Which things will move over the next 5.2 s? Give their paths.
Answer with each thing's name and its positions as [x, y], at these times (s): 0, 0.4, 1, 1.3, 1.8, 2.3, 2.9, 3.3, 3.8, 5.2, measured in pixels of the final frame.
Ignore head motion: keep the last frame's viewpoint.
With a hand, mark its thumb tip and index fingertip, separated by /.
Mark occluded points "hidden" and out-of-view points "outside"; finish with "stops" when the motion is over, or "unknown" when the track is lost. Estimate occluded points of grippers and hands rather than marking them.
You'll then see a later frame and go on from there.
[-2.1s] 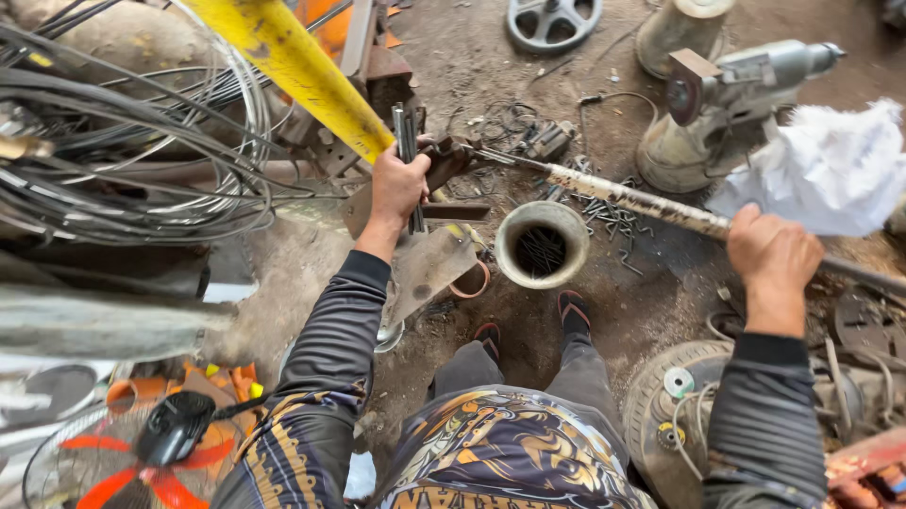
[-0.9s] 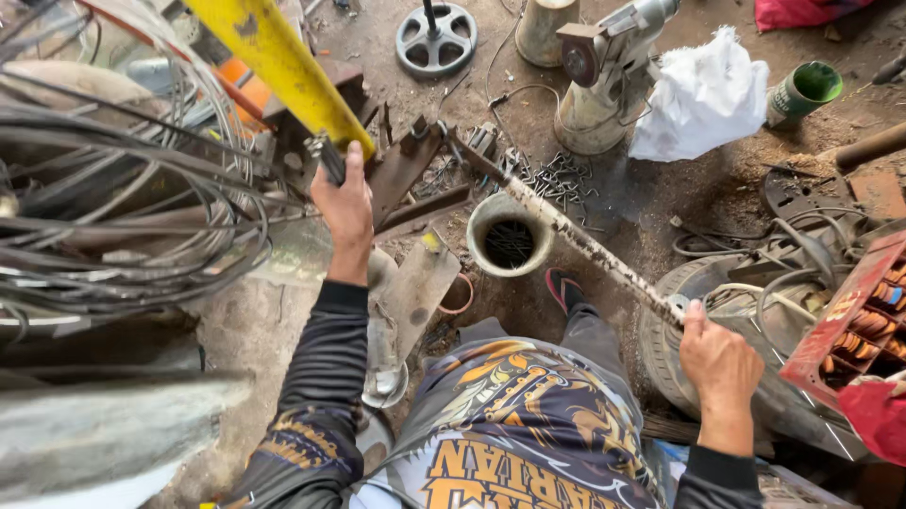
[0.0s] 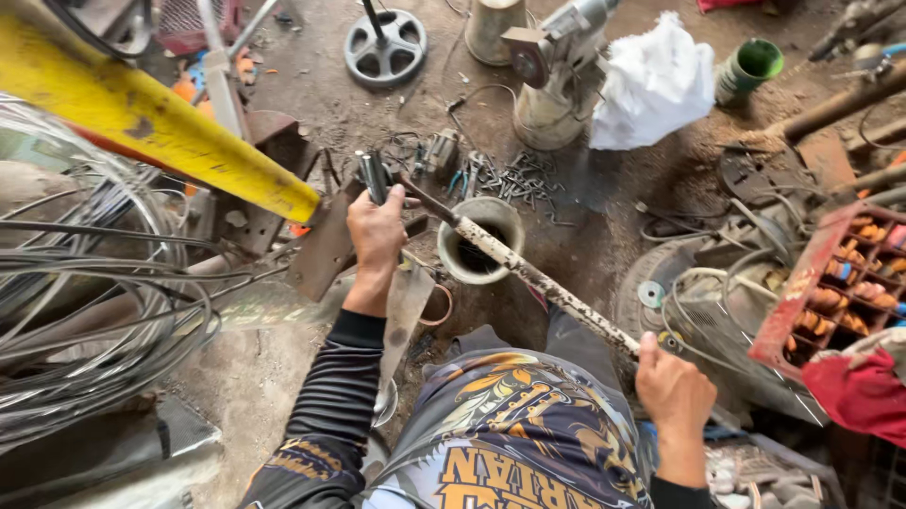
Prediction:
long chipped white bender lever: [555, 293] [556, 280] [569, 237] [581, 184] [546, 134] [526, 126] [532, 126] [514, 120] [552, 180] [551, 295]
bundle of short steel rods: [375, 184] [375, 165] [390, 173] [375, 168] [361, 178] [385, 185] [390, 179] [388, 187] [383, 203] [375, 193]
small bent steel rod: hidden hidden hidden [397, 147] [378, 129] hidden hidden hidden hidden hidden
left hand: [399, 185]/[406, 196] [397, 175]/[402, 189] [407, 173]/[409, 184] [395, 161]/[405, 163] [381, 166]/[393, 166] [398, 173]/[405, 183] [399, 169]/[407, 179] [401, 174]/[412, 180] [397, 192]/[404, 197] [396, 192]/[399, 197]
right hand: [651, 337]/[648, 354] [647, 331]/[649, 355] [668, 246]/[674, 269] [659, 155]/[669, 175] [601, 77]/[617, 90] [576, 67]/[592, 82] [579, 69]/[596, 82] [565, 61]/[582, 72] [638, 143]/[661, 170] [643, 342]/[642, 358]

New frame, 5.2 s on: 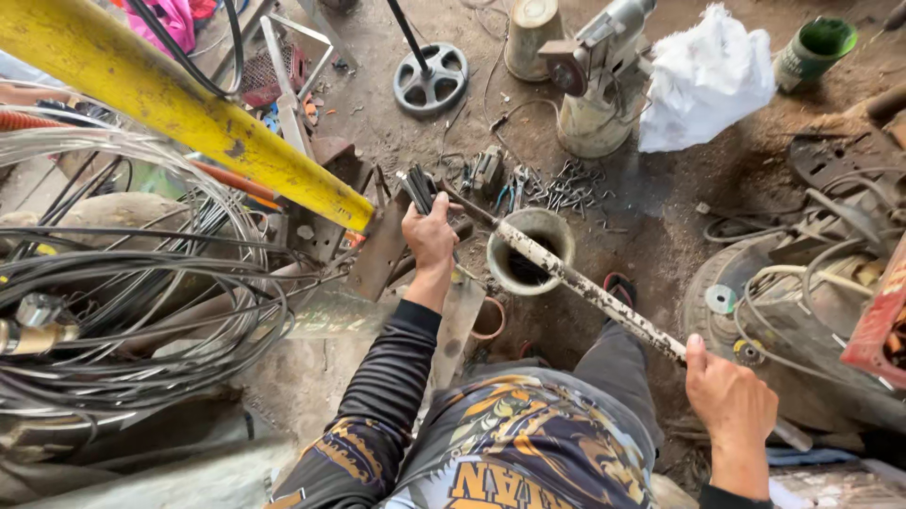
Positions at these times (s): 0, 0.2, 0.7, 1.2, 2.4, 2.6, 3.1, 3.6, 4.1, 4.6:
long chipped white bender lever: [595, 294] [593, 292] [608, 239] [598, 160] [576, 136] [571, 133] [531, 99] [518, 89] [517, 87] [527, 92]
bundle of short steel rods: [420, 197] [425, 192] [432, 189] [420, 202] [517, 236] [479, 247] [418, 208] [410, 253] [411, 235] [410, 234]
left hand: [440, 194]/[443, 199] [446, 193]/[449, 200] [448, 180]/[452, 184] [436, 188]/[443, 184] [533, 233]/[519, 249] [492, 238]/[490, 255] [422, 218]/[408, 199] [419, 267]/[404, 241] [414, 243]/[405, 223] [412, 247]/[404, 223]
right hand: [695, 339]/[695, 359] [693, 342]/[693, 362] [726, 235]/[727, 259] [658, 110]/[669, 121] [624, 74]/[639, 89] [618, 72]/[632, 85] [542, 56]/[549, 68] [518, 49]/[532, 63] [516, 53]/[535, 67] [534, 55]/[550, 70]

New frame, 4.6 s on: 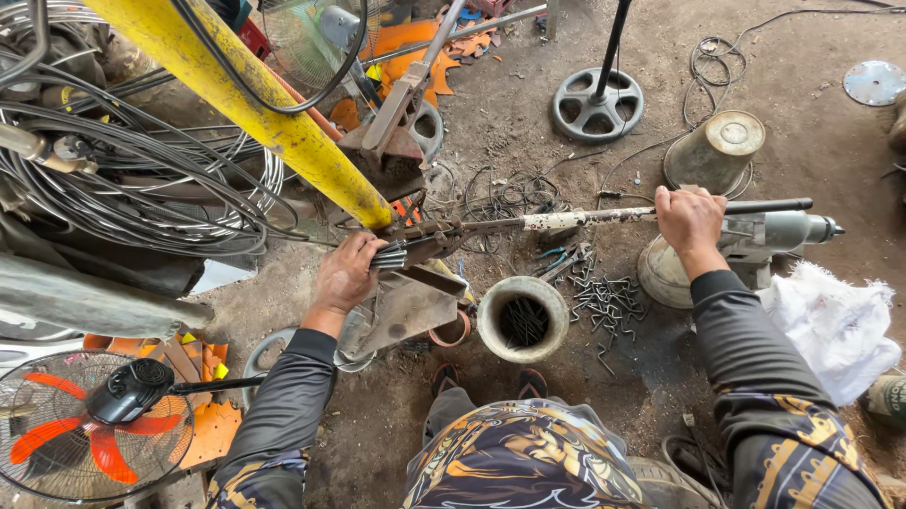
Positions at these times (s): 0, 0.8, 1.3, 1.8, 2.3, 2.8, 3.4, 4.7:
long chipped white bender lever: [626, 213] [625, 211] [628, 227] [667, 235] [598, 382] [507, 424] [588, 398] [635, 216]
bundle of short steel rods: [382, 256] [388, 256] [383, 254] [385, 248] [379, 236] [389, 235] [383, 245] [426, 221]
left hand: [376, 265]/[383, 245] [379, 259]/[384, 243] [379, 260]/[385, 239] [382, 260]/[382, 240] [381, 247]/[375, 234] [385, 248]/[380, 234] [380, 257]/[378, 237] [439, 230]/[431, 220]
right hand: [663, 191]/[667, 214] [661, 186]/[666, 212] [670, 206]/[674, 228] [753, 219]/[769, 244] [662, 500]/outside outside [600, 497]/outside [510, 216]/[509, 194]

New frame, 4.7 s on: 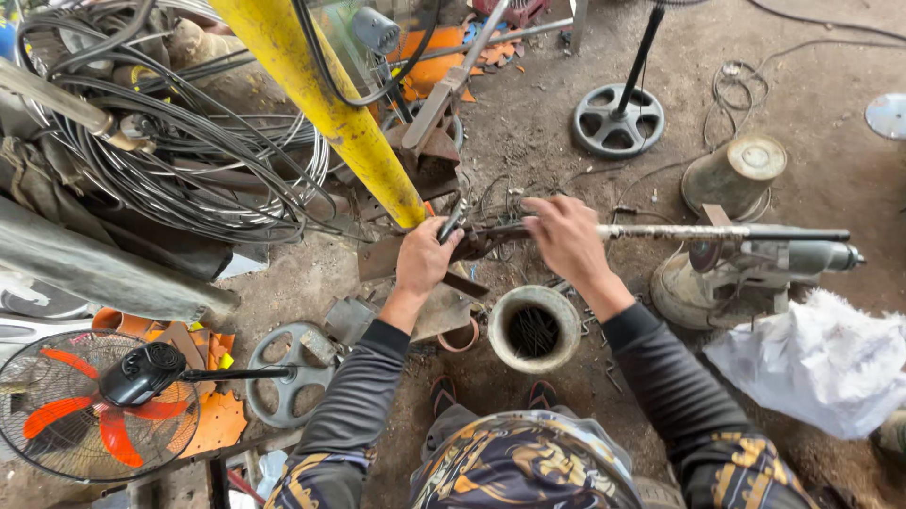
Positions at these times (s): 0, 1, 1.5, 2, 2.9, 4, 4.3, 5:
long chipped white bender lever: [654, 232] [662, 271] [562, 424] [561, 440] [534, 442] [568, 429] [626, 398] [645, 329]
bundle of short steel rods: [449, 223] [442, 222] [432, 220] [350, 233] [418, 263] [444, 266] [434, 273] [491, 376]
small bent steel rod: hidden hidden hidden hidden hidden hidden [463, 250] [523, 352]
left hand: [460, 233]/[453, 224] [449, 236]/[441, 218] [436, 236]/[437, 228] [373, 230]/[378, 225] [436, 270]/[440, 279] [464, 283]/[465, 282] [454, 286]/[468, 284] [511, 373]/[525, 373]
right hand: [531, 224]/[532, 203] [752, 279]/[764, 303] outside outside outside outside [722, 480]/[721, 494] [776, 343]/[786, 374]

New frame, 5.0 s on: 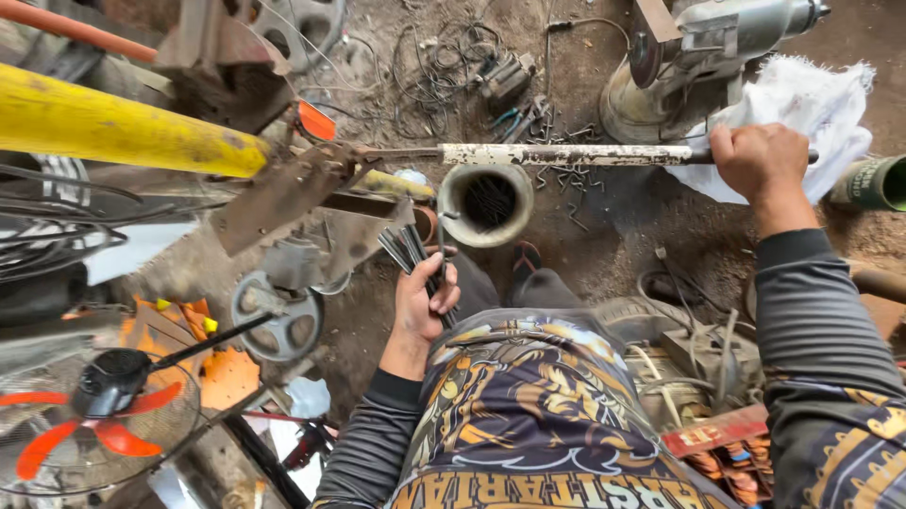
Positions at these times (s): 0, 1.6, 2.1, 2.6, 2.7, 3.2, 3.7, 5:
long chipped white bender lever: [587, 154] hidden hidden hidden hidden [453, 77] [490, 43] [518, 63]
bundle of short steel rods: [415, 266] [442, 350] [404, 337] [369, 340] [396, 328] [405, 313] [303, 300] [238, 237]
short steel rod: hidden hidden [570, 225] [590, 197] [539, 214] [421, 284] [311, 263] hidden
left hand: [434, 256]/[450, 252] [460, 338]/[453, 351] [418, 329]/[408, 348] [399, 347]/[393, 357] [416, 334]/[412, 342] [420, 292]/[435, 292] [316, 291]/[313, 287] [226, 239]/[231, 221]

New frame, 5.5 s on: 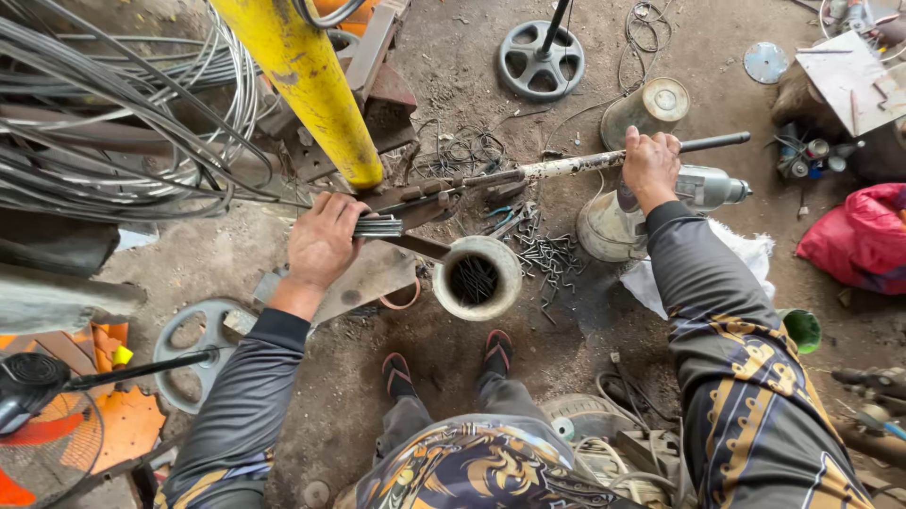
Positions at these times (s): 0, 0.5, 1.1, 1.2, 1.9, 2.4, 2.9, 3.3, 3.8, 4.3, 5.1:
long chipped white bender lever: [595, 160] [594, 165] [599, 180] [602, 182] [607, 184] [619, 258] [514, 374] [473, 387] [478, 373] [611, 256] [611, 256]
bundle of short steel rods: [371, 226] [371, 222] [368, 214] [366, 216] [368, 219] [365, 221] [373, 223] [370, 225] [377, 220] [376, 234] [422, 189]
left hand: [361, 230]/[365, 209] [361, 234]/[363, 210] [361, 226]/[361, 200] [359, 227]/[359, 200] [359, 226]/[360, 204] [353, 231]/[354, 212] [361, 230]/[353, 210] [359, 231]/[349, 209] [360, 232]/[357, 212] [398, 244]/[400, 248] [426, 196]/[418, 179]
right hand: [632, 132]/[636, 148] [629, 140]/[632, 154] [644, 168]/[648, 167] [658, 166]/[662, 169] [678, 158]/[684, 181] [703, 269]/[706, 295] [562, 475]/[550, 492] [505, 493]/[498, 503] [494, 487]/[499, 495] [540, 307]/[543, 295] [487, 185]/[481, 176]

